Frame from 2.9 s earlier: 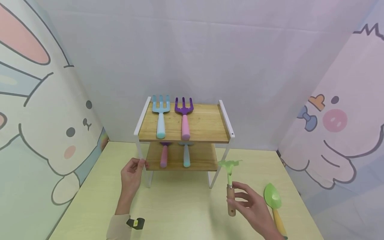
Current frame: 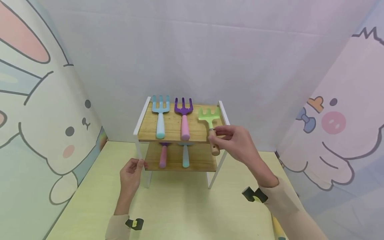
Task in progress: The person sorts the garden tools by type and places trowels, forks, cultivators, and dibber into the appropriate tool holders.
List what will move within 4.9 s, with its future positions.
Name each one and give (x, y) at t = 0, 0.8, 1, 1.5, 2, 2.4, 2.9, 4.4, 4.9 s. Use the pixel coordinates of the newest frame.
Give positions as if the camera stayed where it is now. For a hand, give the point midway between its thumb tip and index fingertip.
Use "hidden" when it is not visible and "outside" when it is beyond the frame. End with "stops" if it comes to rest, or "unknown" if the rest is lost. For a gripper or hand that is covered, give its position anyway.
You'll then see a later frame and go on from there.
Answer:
green hand rake with wooden handle: (211, 130) (209, 120) stops
right hand: (211, 135) (209, 125) (210, 125) (209, 122) (209, 122) (213, 125) (216, 136) (221, 173) (225, 183)

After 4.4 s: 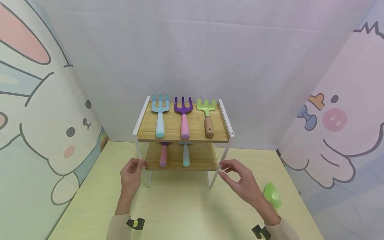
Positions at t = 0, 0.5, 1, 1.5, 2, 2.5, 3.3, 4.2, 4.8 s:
green trowel with yellow handle: (275, 205) (275, 205) (275, 205) (275, 205) (275, 205) (275, 205) (273, 205) (272, 205) (267, 205)
right hand: (221, 172) (225, 182) (236, 187) (247, 194) (257, 202) (267, 210) (280, 221) stops

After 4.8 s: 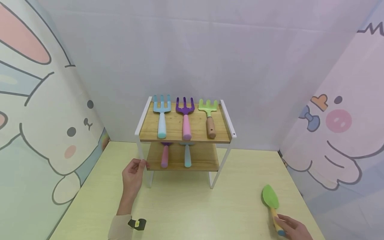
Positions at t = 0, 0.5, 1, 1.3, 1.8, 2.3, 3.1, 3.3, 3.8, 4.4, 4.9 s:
green trowel with yellow handle: (272, 208) (270, 207) (267, 205) (264, 202) (257, 198) (250, 197) (238, 198) (234, 197) (222, 193) (215, 183) (211, 174)
right hand: (280, 222) (276, 221) (272, 219) (269, 218) (264, 220) (257, 217) (242, 217) (238, 216) (227, 211) (218, 201) (212, 190)

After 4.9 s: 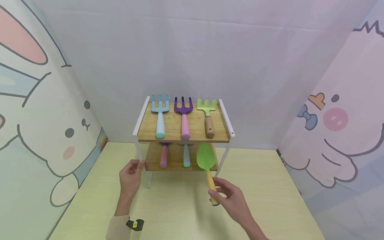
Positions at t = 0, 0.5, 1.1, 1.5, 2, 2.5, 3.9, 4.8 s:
green trowel with yellow handle: (208, 172) (207, 165) (204, 157) (204, 153) (205, 150) stops
right hand: (211, 189) (208, 180) (203, 170) (201, 164) stops

